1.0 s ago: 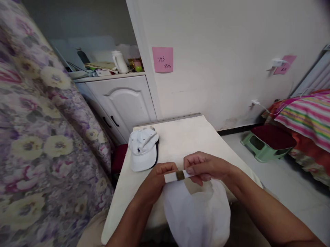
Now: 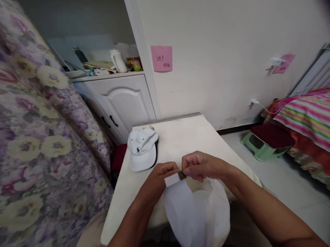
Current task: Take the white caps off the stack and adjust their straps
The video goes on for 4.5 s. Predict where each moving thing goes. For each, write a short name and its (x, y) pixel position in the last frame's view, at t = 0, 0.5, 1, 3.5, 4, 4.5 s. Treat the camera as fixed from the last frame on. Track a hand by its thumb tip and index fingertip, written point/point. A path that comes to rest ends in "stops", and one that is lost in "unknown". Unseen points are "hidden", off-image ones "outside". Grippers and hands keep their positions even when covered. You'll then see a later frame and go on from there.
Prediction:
white cap with black CK logo: (197, 211) (201, 210) (200, 208) (192, 181) (193, 183) (196, 178)
left hand: (182, 171)/(172, 179) (179, 166)/(173, 180) (183, 173)/(179, 180) (174, 168)/(177, 166) (175, 172)/(177, 175) (179, 167)/(182, 169)
right hand: (183, 175)/(188, 175) (184, 174)/(186, 175) (187, 169)/(191, 175) (206, 165)/(202, 166) (221, 197)/(219, 199) (217, 202)/(209, 194)

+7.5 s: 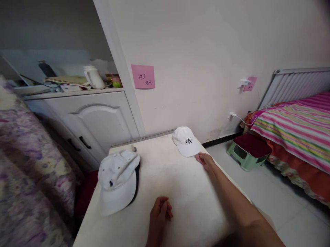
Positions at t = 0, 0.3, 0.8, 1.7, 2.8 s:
white cap with polo pony logo: (118, 180) (118, 180) (118, 180) (117, 178) (171, 192)
left hand: (168, 200)/(169, 201) (168, 205)/(168, 206) (110, 227)/(109, 224) (102, 207)/(100, 204) (167, 229)/(168, 214)

